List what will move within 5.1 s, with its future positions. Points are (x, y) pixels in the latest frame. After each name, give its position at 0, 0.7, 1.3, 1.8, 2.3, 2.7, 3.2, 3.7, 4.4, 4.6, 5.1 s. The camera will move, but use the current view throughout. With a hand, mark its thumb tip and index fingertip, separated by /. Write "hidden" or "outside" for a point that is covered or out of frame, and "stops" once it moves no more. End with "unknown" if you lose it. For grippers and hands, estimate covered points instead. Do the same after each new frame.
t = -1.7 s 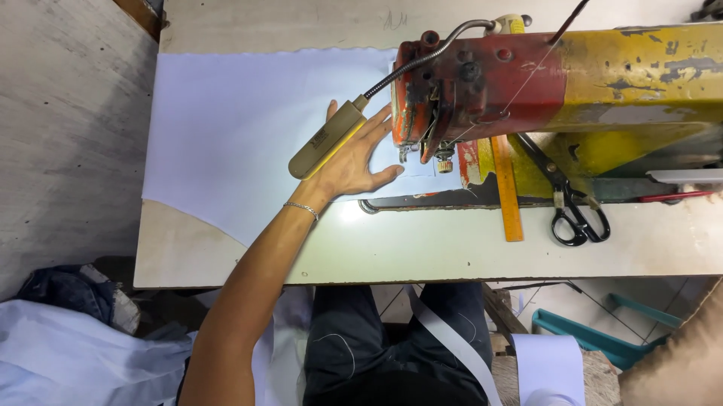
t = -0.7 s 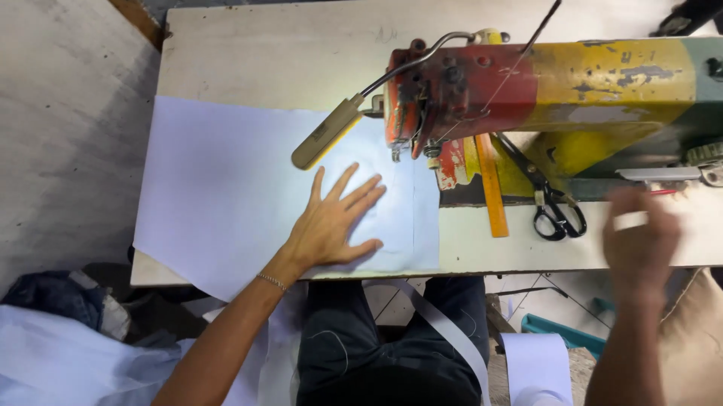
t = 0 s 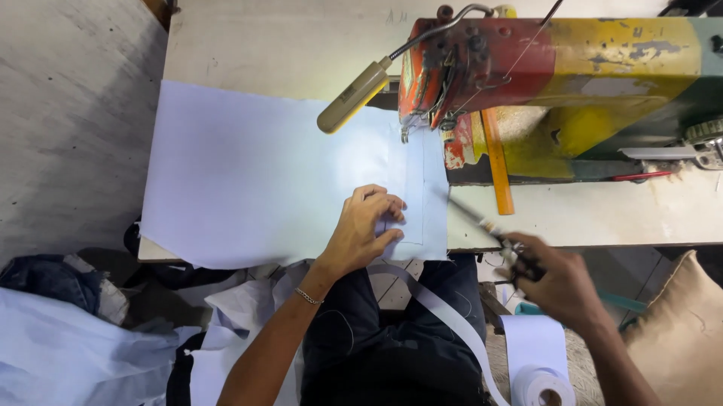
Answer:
white fabric piece with sewn strip: (296, 180) (304, 183) (293, 191) (299, 186) (299, 186) (298, 191) (283, 191) (240, 195) (245, 200) (246, 212) (248, 210)
black tailor's scissors: (495, 232) (458, 253) (467, 262) (448, 185) (515, 215) (505, 231) (489, 242) (367, 244) (368, 239) (370, 240) (382, 248)
left hand: (400, 235)/(399, 221) (399, 215)/(403, 204) (392, 145)/(384, 147) (385, 133)/(381, 144) (435, 354)/(433, 344) (475, 231)/(447, 186) (369, 254)/(389, 219) (270, 208)/(288, 179) (306, 211)/(324, 198) (309, 242)/(279, 211) (333, 137)/(356, 133)
right hand: (507, 275)/(510, 233) (488, 292)/(468, 256) (486, 303)/(474, 266) (460, 225)/(455, 193) (512, 258)/(523, 220) (498, 278)/(516, 243) (470, 284)/(494, 254) (356, 287)/(375, 254) (371, 282)/(376, 247) (381, 276)/(380, 244) (392, 288)/(390, 250)

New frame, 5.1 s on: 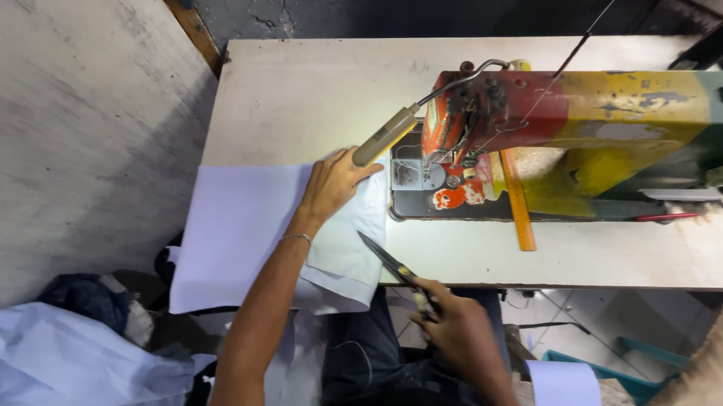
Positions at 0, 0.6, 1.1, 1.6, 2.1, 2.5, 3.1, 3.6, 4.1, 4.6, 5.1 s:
white fabric piece with sewn strip: (280, 235) (281, 234) (283, 237) (306, 230) (310, 225) (302, 226) (305, 236) (318, 241) stops
black tailor's scissors: (407, 276) (421, 230) (500, 259) (575, 218) stops
left hand: (362, 170)/(383, 167) (362, 158)/(356, 168) (273, 162)/(269, 152) (314, 211)/(323, 192) (315, 207)/(323, 191) (300, 210)/(307, 192) (360, 241)/(355, 201) (393, 226)/(378, 194) (421, 192)/(423, 191) (422, 184)/(410, 156) (417, 190)/(414, 191)
right hand: (414, 318)/(414, 279) (419, 269)/(428, 240) (483, 285)/(499, 253) (562, 250)/(589, 227) (382, 216)/(390, 222) (400, 207)/(391, 216) (443, 264)/(440, 249) (518, 286)/(520, 245) (421, 257)/(429, 244) stops

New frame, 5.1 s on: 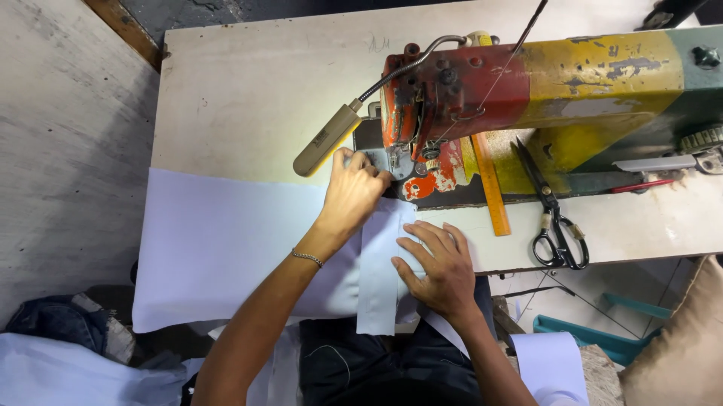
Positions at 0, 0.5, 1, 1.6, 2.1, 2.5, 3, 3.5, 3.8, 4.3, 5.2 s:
white fabric piece with sewn strip: (278, 250) (281, 250) (279, 223) (283, 225) (281, 225) (274, 221) (279, 224) (290, 224) stops
orange ruler: (490, 185) (490, 185) (490, 185) (490, 185) (505, 182) stops
left hand: (385, 181)/(382, 183) (316, 195)/(307, 185) (306, 178)/(293, 150) (409, 255)/(385, 194) (378, 204)/(382, 203) (373, 197)/(380, 185) (376, 201)/(389, 193) (368, 204)/(358, 209) (363, 228)/(362, 202) (390, 226)/(386, 199) (387, 230)/(386, 207)
right hand: (393, 257)/(398, 241) (400, 236)/(406, 218) (394, 219)/(399, 194) (421, 204)/(421, 178) (421, 207)/(430, 217) unknown

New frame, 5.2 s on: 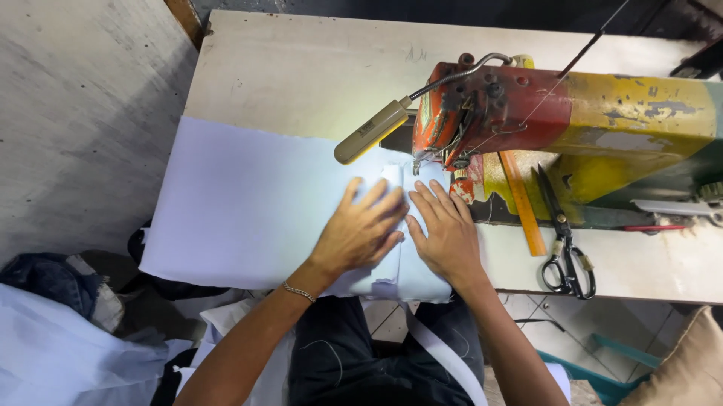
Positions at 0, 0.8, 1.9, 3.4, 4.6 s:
white fabric piece with sewn strip: (307, 212) (312, 208) (310, 203) (313, 190) (313, 204)
left hand: (405, 232)/(407, 209) (408, 237)/(411, 196) (408, 237)/(413, 194) (287, 159)/(270, 127) (411, 232)/(416, 202)
right hand: (407, 216)/(412, 192) (416, 220)/(418, 193) (413, 206)/(425, 178) (430, 203)/(436, 166) (426, 208)/(414, 192)

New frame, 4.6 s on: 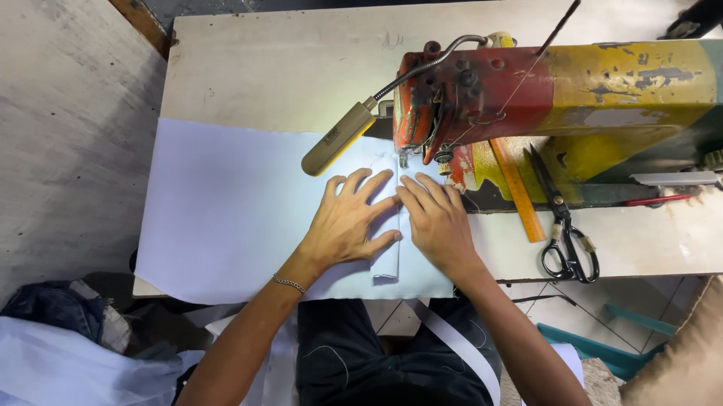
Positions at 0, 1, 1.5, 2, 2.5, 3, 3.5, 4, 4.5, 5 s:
white fabric piece with sewn strip: (296, 214) (292, 201) (289, 201) (290, 201) (289, 199) (292, 201) (288, 201) (288, 201) (287, 202) (282, 205)
left hand: (398, 232)/(401, 200) (392, 216)/(400, 181) (390, 217)/(399, 183) stops
right hand: (413, 205)/(399, 189) (409, 190)/(411, 166) (409, 191)/(412, 168) (410, 193)/(411, 168) (662, 177)/(686, 169) (624, 198)/(679, 172) (627, 199)/(680, 172) (640, 200)/(673, 175) (646, 201)/(642, 183) (681, 193)/(638, 182)

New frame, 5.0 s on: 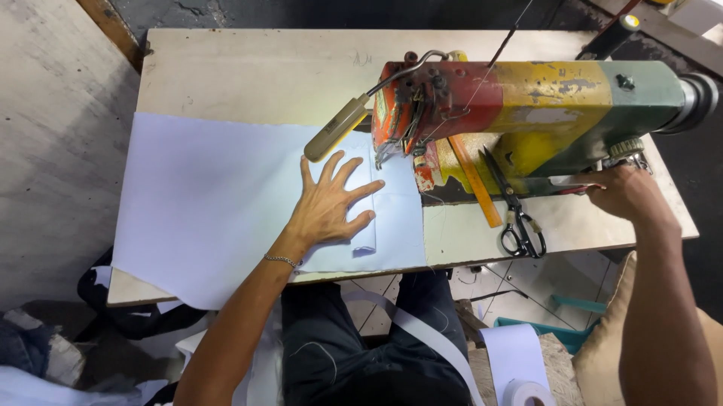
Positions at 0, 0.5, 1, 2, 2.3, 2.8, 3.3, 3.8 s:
white fabric piece with sewn strip: (271, 203) (276, 202) (283, 203) (286, 188) (287, 190) (286, 177) stops
right hand: (600, 186)/(568, 180) (611, 186)/(568, 181) (391, 195)/(389, 183) (393, 188)/(389, 179) (385, 203)/(388, 185) (389, 193)/(391, 173) (394, 199)/(385, 189) (400, 202)/(388, 194)

